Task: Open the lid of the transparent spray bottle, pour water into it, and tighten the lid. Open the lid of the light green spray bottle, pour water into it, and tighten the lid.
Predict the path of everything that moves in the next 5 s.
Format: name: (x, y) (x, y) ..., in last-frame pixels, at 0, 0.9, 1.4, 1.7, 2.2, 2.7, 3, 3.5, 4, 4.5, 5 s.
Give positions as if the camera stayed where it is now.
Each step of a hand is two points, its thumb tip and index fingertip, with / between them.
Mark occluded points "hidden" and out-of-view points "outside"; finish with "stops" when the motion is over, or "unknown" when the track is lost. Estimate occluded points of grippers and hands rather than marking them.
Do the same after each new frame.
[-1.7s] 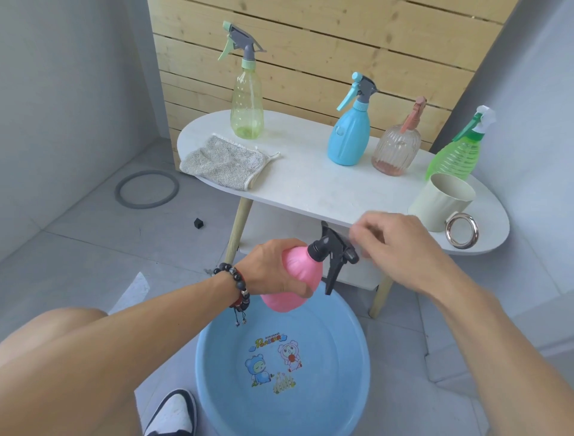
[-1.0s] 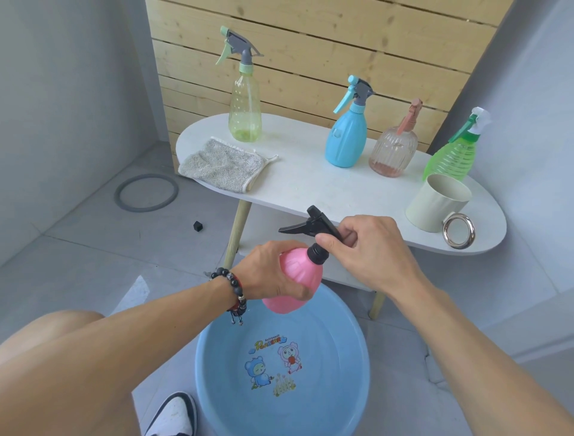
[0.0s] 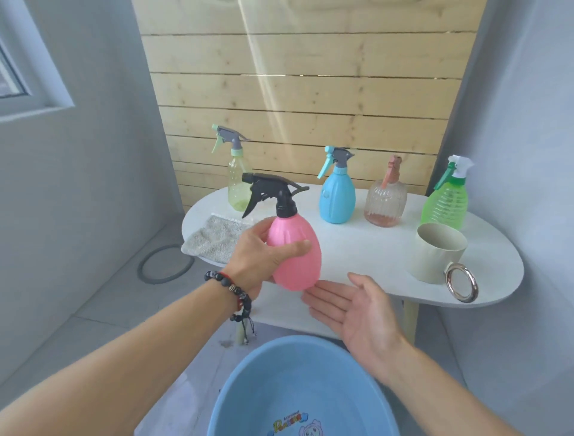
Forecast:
pink spray bottle: (293, 245) (299, 188) (294, 190) stops
light green translucent bottle: (239, 186) (239, 186) (239, 186) (239, 186) (243, 179) (299, 301) (300, 315) (295, 314) (296, 312) (289, 310) (266, 315)
gray and light green spray head with tube: (230, 138) (230, 138) (230, 138) (230, 138) (239, 124) (352, 264) (357, 286) (349, 294) (348, 290) (368, 285) (364, 251)
left hand: (313, 247)/(296, 225) (308, 179)/(292, 171) (267, 192)/(250, 183) (258, 177)/(228, 172) (261, 181)/(236, 159) (311, 322)/(308, 272) (310, 340)/(314, 292) (300, 338)/(308, 288) (303, 337)/(311, 287) (297, 332)/(302, 282) (281, 320)/(270, 283)
right hand: (345, 276)/(317, 284) (342, 268)/(332, 271) (331, 253)/(318, 254) (329, 251)/(316, 250) (326, 242)/(314, 235) (327, 269)/(342, 288) (330, 293)/(338, 308) (325, 304)/(330, 307) (323, 304)/(332, 295) (345, 293)/(344, 290) (351, 255)/(353, 241)

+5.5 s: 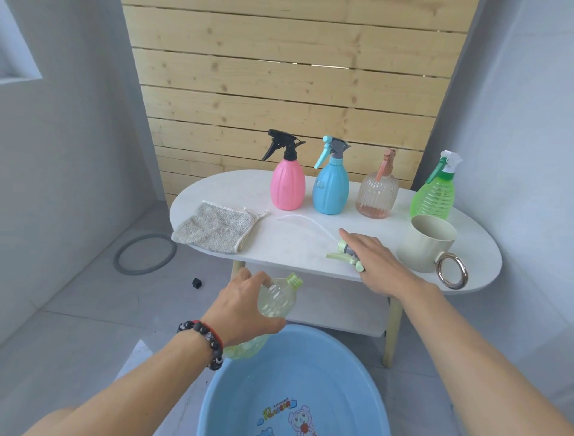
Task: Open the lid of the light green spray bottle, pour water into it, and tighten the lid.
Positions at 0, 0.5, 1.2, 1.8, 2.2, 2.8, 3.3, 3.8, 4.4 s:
light green translucent bottle: (267, 311) (284, 313) (283, 333) (260, 361) (262, 361) (265, 354) (283, 364) (284, 368) (281, 372)
cream mug with metal ring handle: (427, 243) (427, 243) (386, 294) (333, 401) (299, 417) (331, 362) (337, 319) (342, 315) (344, 310)
left hand: (286, 319)/(272, 282) (302, 321)/(292, 282) (293, 341)/(284, 310) (275, 368)/(270, 330) (277, 367)/(275, 329) (273, 365)/(274, 327) (296, 370)/(292, 333) (302, 369)/(299, 335) (299, 373)/(297, 338)
right hand: (367, 264)/(343, 228) (455, 227)/(474, 220) (434, 304)/(439, 334) (345, 428)/(339, 422) (317, 431)/outside (357, 358)/(394, 379) (365, 322)/(404, 351) (365, 321)/(402, 348) (368, 319)/(400, 347)

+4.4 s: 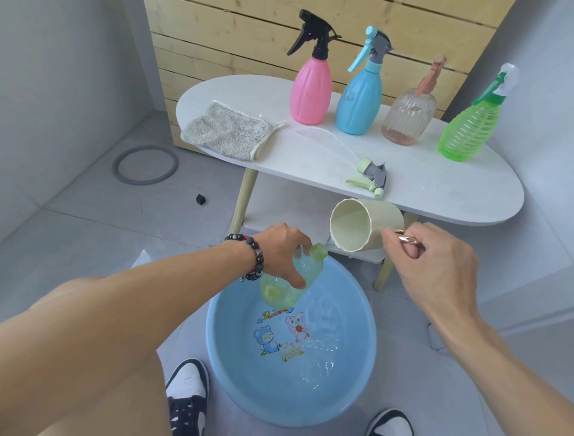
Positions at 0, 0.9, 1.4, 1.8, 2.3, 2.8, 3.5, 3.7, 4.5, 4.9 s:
light green translucent bottle: (291, 278) (289, 284) (281, 281) (274, 272) (270, 276) (271, 278) (281, 282) (280, 284) (277, 288) (277, 291)
cream mug with metal ring handle: (365, 226) (365, 215) (350, 229) (309, 308) (299, 324) (311, 290) (345, 234) stops
left hand: (309, 280)/(309, 251) (308, 286)/(306, 258) (298, 284)/(294, 257) (290, 272)/(271, 251) (288, 274)/(269, 255) (288, 277)/(267, 256) (299, 283)/(280, 259) (300, 285)/(279, 262) (296, 291)/(276, 264) (297, 294)/(279, 268)
right hand: (390, 234)/(424, 259) (388, 225)/(412, 256) (377, 239)/(404, 269) (329, 305)/(334, 310) (308, 345)/(306, 348) (335, 289)/(350, 310) (374, 238)/(415, 259) (367, 244)/(407, 262) (369, 242)/(399, 263) (373, 238)/(394, 264)

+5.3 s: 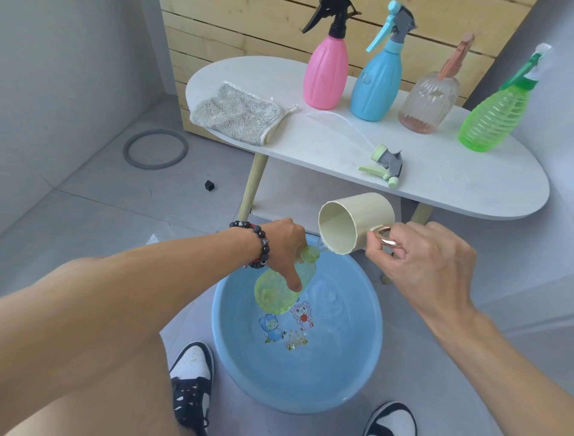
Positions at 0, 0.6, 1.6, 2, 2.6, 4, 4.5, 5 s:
light green translucent bottle: (284, 280) (285, 284) (274, 273) (273, 272) (274, 267) (292, 267) (289, 269) (291, 272)
cream mug with metal ring handle: (355, 223) (351, 218) (334, 297) (294, 304) (358, 244) (360, 220) (363, 216) (362, 214)
left hand: (304, 285)/(287, 257) (306, 288)/(288, 261) (289, 277)/(271, 248) (288, 277)/(272, 247) (290, 273)/(274, 245) (309, 266)/(296, 241) (309, 269)/(296, 241) (311, 271)/(297, 243)
right hand: (388, 224)/(406, 253) (381, 227)/(398, 251) (336, 329)/(333, 326) (309, 313)/(309, 329) (382, 251)/(411, 277) (383, 231)/(423, 255) (385, 229)/(425, 256) (383, 226)/(410, 258)

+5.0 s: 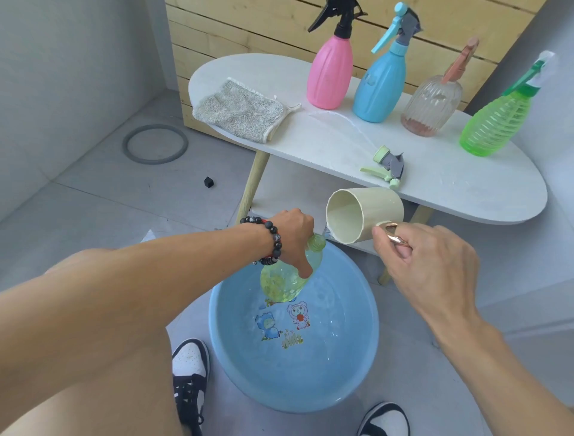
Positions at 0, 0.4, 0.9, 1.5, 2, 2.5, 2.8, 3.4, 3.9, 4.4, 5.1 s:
light green translucent bottle: (291, 271) (291, 273) (293, 274) (294, 261) (307, 246) (291, 233) (289, 246) (292, 258) (291, 261) (289, 262) (288, 265)
cream mug with metal ring handle: (363, 215) (362, 213) (356, 209) (324, 305) (302, 312) (314, 292) (362, 244) (368, 211) (366, 212) (366, 213) (367, 208)
left hand: (310, 270)/(297, 242) (310, 274)/(296, 245) (310, 276)/(295, 248) (307, 260)/(284, 239) (325, 229)/(319, 225) (323, 217)/(308, 215) (328, 243)/(314, 228) (321, 262)/(320, 235) (318, 262)/(316, 227) stops
right hand: (384, 227)/(410, 260) (381, 225)/(402, 255) (378, 229)/(400, 257) (344, 309)/(341, 317) (306, 369)/(303, 358) (338, 296)/(344, 313) (390, 239)/(413, 267) (397, 213)/(438, 241) (390, 215)/(413, 244) (389, 213)/(405, 245) (389, 208)/(402, 242)

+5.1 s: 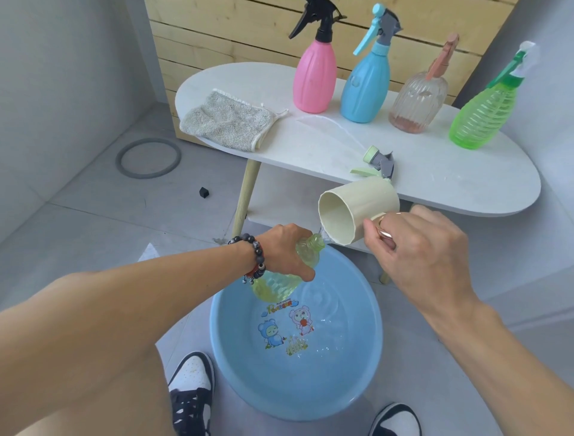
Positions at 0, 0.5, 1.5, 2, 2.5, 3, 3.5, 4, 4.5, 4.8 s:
light green translucent bottle: (285, 271) (284, 276) (278, 267) (270, 267) (282, 270) (288, 280) (288, 283) (287, 287) (289, 289) (280, 284)
cream mug with metal ring handle: (358, 210) (355, 206) (326, 317) (301, 318) (358, 239) (361, 235) (363, 238) (363, 240) (363, 238) (358, 261)
left hand: (313, 271)/(310, 230) (312, 275)/(311, 238) (303, 265)/(299, 230) (297, 266)/(294, 230) (306, 273)/(306, 231) (316, 288)/(318, 240) (312, 285)/(312, 248) (312, 289)/(316, 245) (314, 290)/(317, 241) (304, 286)/(309, 239)
right hand: (379, 210)/(395, 242) (376, 215)/(395, 244) (336, 345)/(326, 339) (328, 318)/(347, 325) (392, 242)/(430, 268) (389, 241)/(419, 274) (395, 242)/(411, 275) (397, 241)/(410, 275) (397, 242)/(410, 278) (376, 262)/(391, 287)

